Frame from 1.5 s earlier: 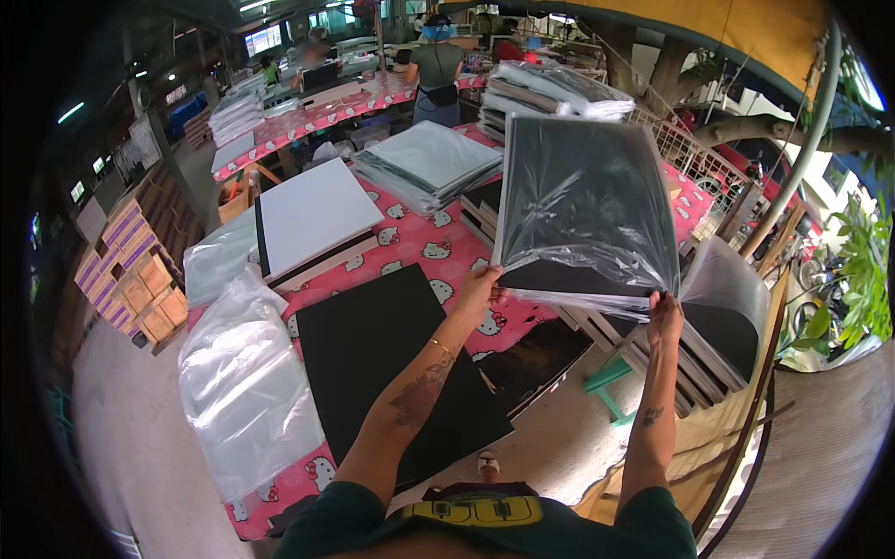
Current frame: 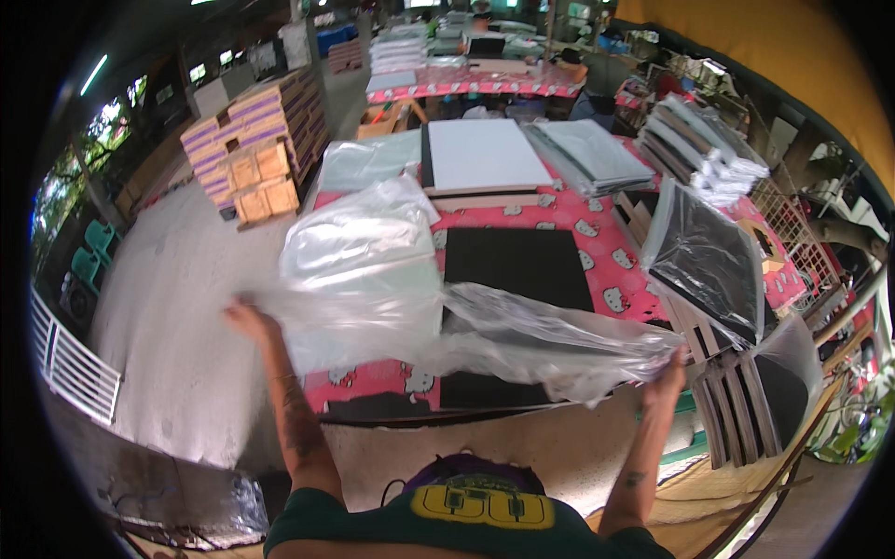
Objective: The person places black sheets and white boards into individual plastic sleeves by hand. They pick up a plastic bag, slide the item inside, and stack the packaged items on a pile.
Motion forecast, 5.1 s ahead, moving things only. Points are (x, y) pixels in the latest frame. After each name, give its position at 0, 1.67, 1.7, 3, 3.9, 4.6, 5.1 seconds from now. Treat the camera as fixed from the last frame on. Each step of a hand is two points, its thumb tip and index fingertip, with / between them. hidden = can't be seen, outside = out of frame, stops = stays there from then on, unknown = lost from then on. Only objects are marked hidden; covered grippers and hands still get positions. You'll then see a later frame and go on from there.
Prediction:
black and white board: (515, 286) (515, 286) (515, 286) (515, 286) (546, 309) (574, 200) (719, 251)
clear plastic sleeve: (489, 335) (593, 378) (603, 378) (544, 417) (583, 319) (590, 194) (724, 246)
left hand: (241, 304)/(239, 302) (442, 337)/(452, 344) (456, 370)/(463, 361) (420, 399)/(422, 392) (344, 247)/(362, 223) (470, 283)/(468, 282) (642, 259)/(642, 268)
right hand: (662, 336)/(647, 331) (668, 338)/(647, 349) (671, 341)/(649, 351) (609, 419)/(605, 409) (743, 318)/(737, 282) (623, 324)/(624, 323) (761, 330)/(757, 330)

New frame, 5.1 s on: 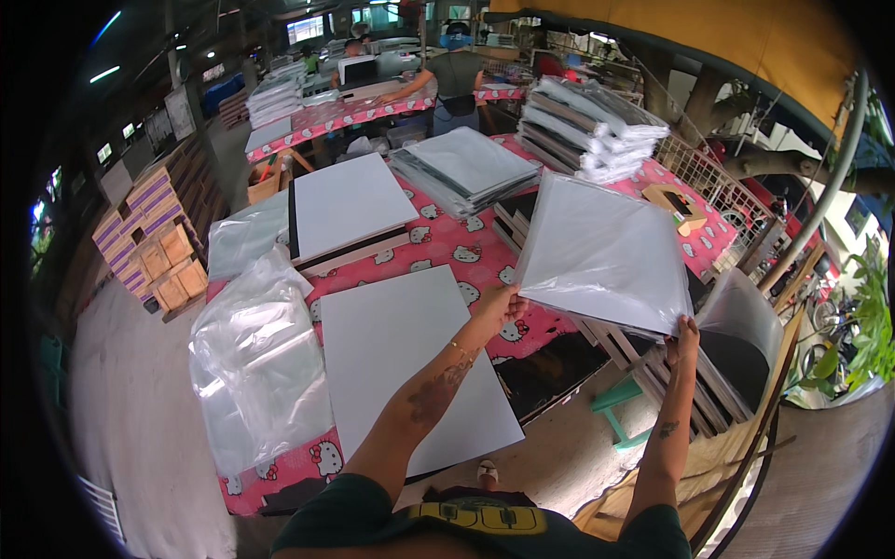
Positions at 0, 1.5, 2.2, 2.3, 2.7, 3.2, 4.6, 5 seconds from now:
clear plastic sleeve: hidden (327, 439) (356, 434) (356, 430) (353, 427) (384, 439) (338, 456) (404, 471)
left hand: (515, 284)/(519, 293) (310, 376)/(313, 387) (335, 400)/(331, 398) (354, 419)/(348, 416) (341, 417)/(339, 419) (312, 428)/(303, 418) (214, 416)/(235, 424) (296, 436)/(313, 435)
right hand: (684, 312)/(679, 313) (360, 459)/(358, 439) (384, 430)/(380, 429) (389, 426)/(382, 429) (401, 428)/(397, 421) (471, 418)/(463, 414) (495, 483)/(483, 460) (525, 454)/(516, 456)

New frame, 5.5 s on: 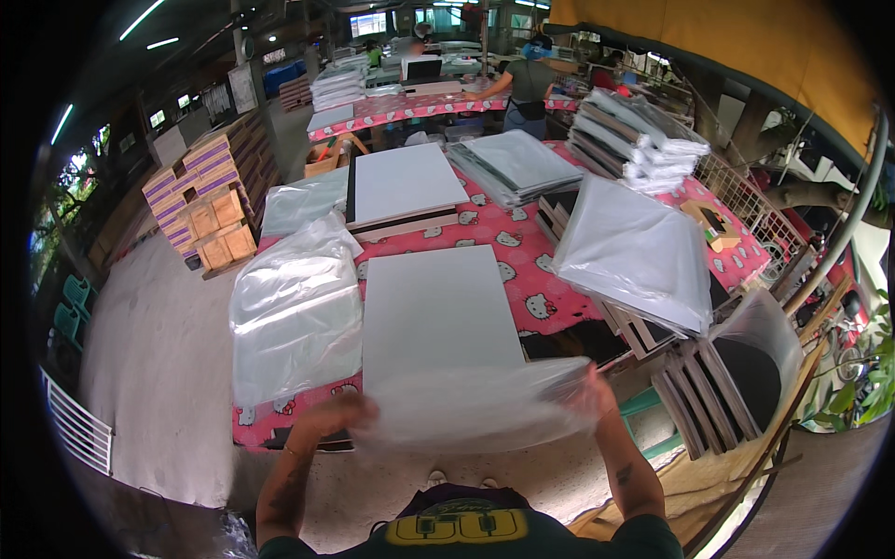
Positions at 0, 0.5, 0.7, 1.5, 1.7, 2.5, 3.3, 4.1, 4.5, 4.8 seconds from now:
black and white board: (441, 328) (441, 328) (441, 328) (439, 349) (423, 339) (453, 232) (442, 216) (643, 256) (631, 252) (631, 252)
clear plastic sleeve: (475, 405) (459, 418) (475, 427) (449, 424) (417, 355) (452, 231) (441, 216) (643, 257) (631, 252) (631, 252)
left hand: (361, 396)/(365, 408) (337, 408)/(362, 415) (350, 439)/(367, 430) (353, 431)/(354, 413) (248, 341)/(265, 313) (345, 303)/(354, 297) (385, 317)/(385, 310) (501, 291)/(501, 280) (307, 337)/(305, 340) (362, 341)/(365, 332)
right hand: (565, 395)/(546, 395) (573, 402)/(557, 397) (579, 407)/(564, 398) (554, 409)/(554, 392) (630, 333)/(612, 300) (544, 311)/(544, 305) (525, 320)/(530, 314) (709, 317)/(708, 317) (599, 304)/(598, 299) (363, 361)/(354, 362)

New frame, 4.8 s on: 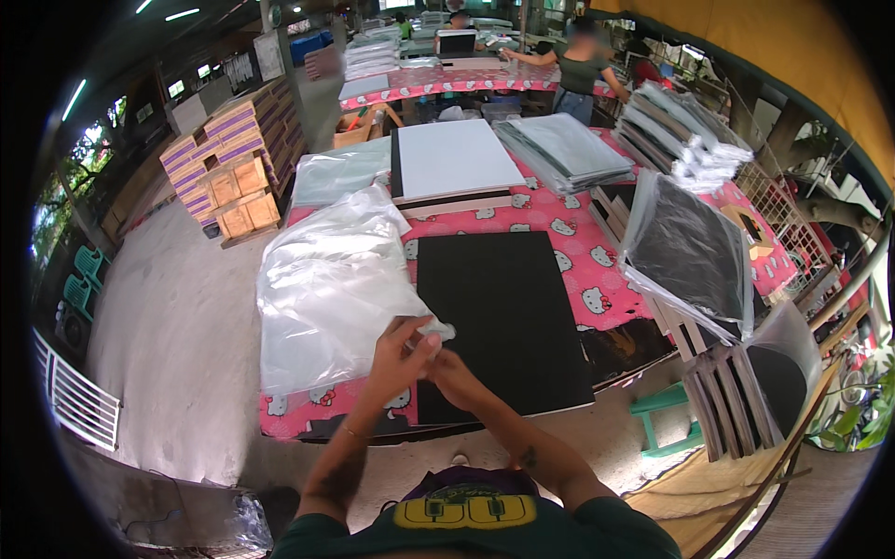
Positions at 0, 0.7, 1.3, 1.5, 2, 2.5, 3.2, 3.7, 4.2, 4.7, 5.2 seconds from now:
black and white board: (498, 321) (498, 321) (498, 321) (498, 321) (498, 321) (498, 321) (498, 321) (498, 321) (498, 321) (499, 357) (509, 216)
clear plastic sleeve: (357, 305) (403, 370) (462, 383) (483, 393) (531, 315) (496, 332) (519, 394) (503, 387) (507, 434) (505, 428) (511, 194)
left hand: (423, 337)/(425, 326) (436, 347)/(431, 348) (426, 360)/(421, 358) (417, 354)/(413, 341) (474, 332)/(444, 319) (415, 350)/(372, 343) (381, 362)/(395, 361) (372, 378)/(389, 373) (417, 434)/(407, 417) (313, 375)/(333, 352) (374, 283)/(379, 279)
right hand: (423, 360)/(410, 359) (488, 365)/(491, 353) (526, 371)/(508, 361) (545, 387)/(539, 374) (603, 347)/(613, 330) (593, 385)/(602, 371) (619, 358)/(597, 360) (631, 359)/(602, 363) (590, 416)/(592, 388) (676, 379)/(662, 345) (609, 284)/(601, 283)

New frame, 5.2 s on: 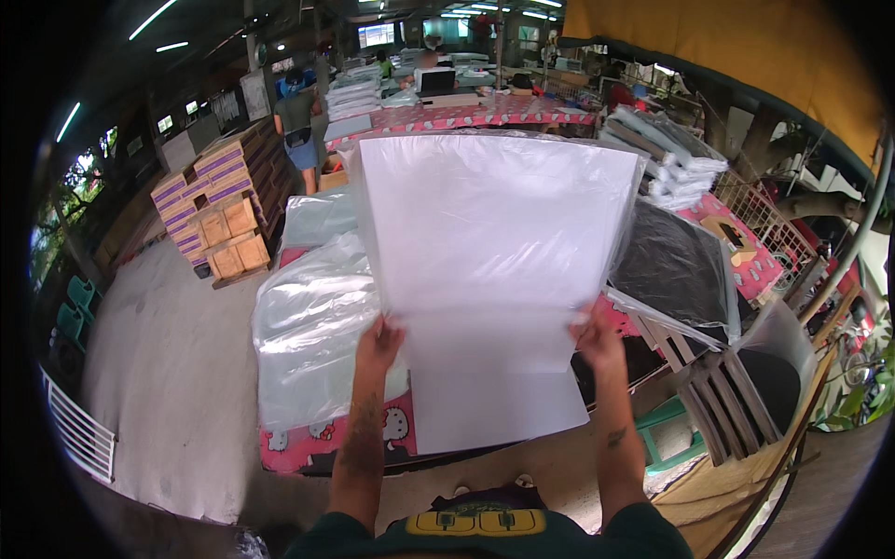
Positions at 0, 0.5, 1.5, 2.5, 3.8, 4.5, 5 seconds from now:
black and white board: (492, 252) (635, 225) (668, 271) stops
clear plastic sleeve: (492, 231) (631, 227) (668, 271) stops
black and white board: (496, 408) (496, 408) (496, 408) (496, 408) (496, 408) (496, 408) (490, 361)
clear plastic sleeve: hidden hidden (341, 330) (451, 414) (550, 446) (498, 457) (508, 455)
left hand: (369, 321)/(373, 317) (539, 276)/(538, 277) (348, 359)/(346, 361) (365, 379)/(368, 383) (439, 418)/(431, 424) (376, 441)/(385, 437) (418, 459)/(410, 439)
right hand: (591, 308)/(583, 307) (692, 319)/(692, 317) (522, 368)/(510, 368) (530, 377)/(509, 374) (613, 394)/(598, 399) (592, 443)/(581, 439) (586, 428)/(589, 407)

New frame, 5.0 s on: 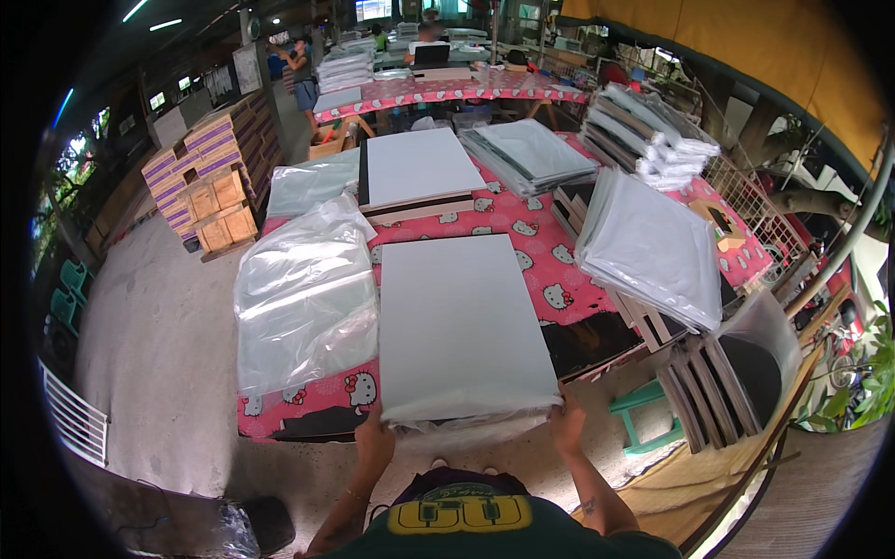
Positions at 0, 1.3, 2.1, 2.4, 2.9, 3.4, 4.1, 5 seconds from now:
black and white board: (461, 327) (516, 234) (631, 243) (647, 242) stops
clear plastic sleeve: (468, 423) (513, 226) (630, 239) (646, 238) stops
clear plastic sleeve: hidden hidden (284, 303) (301, 295) (327, 304) (503, 322) (451, 340) (495, 340)
left hand: (387, 425)/(380, 404) (441, 295)/(436, 292) (376, 301)/(368, 297) (300, 327)/(297, 330) (375, 330)/(374, 333) (196, 292)/(192, 288) (432, 317)/(426, 319) (370, 337)/(362, 324)
right hand: (559, 403)/(563, 382) (600, 295)/(604, 286) (704, 319)/(708, 317) (691, 308)/(707, 316) (416, 332)/(407, 332) (644, 312)/(634, 306) (477, 339)/(472, 331) (546, 352)/(533, 325)

